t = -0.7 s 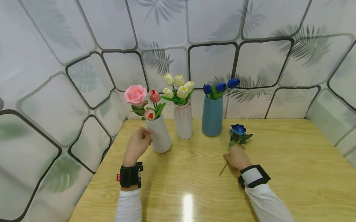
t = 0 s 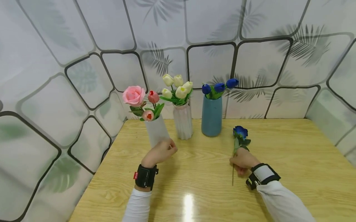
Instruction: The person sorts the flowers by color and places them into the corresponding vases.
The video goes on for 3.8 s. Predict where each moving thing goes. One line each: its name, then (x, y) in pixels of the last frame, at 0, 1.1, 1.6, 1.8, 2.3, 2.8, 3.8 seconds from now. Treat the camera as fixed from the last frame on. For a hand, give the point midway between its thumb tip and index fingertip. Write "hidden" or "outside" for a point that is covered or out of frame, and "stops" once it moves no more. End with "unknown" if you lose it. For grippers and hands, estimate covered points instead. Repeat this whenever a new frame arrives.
blue rose with green stem: (240, 136) (276, 133) (254, 136) (246, 116) (229, 72) (201, 83) (203, 96)
left hand: (176, 149) (205, 126) (207, 117) (208, 117) (208, 118) stops
right hand: (234, 165) (229, 137) (222, 111) unknown

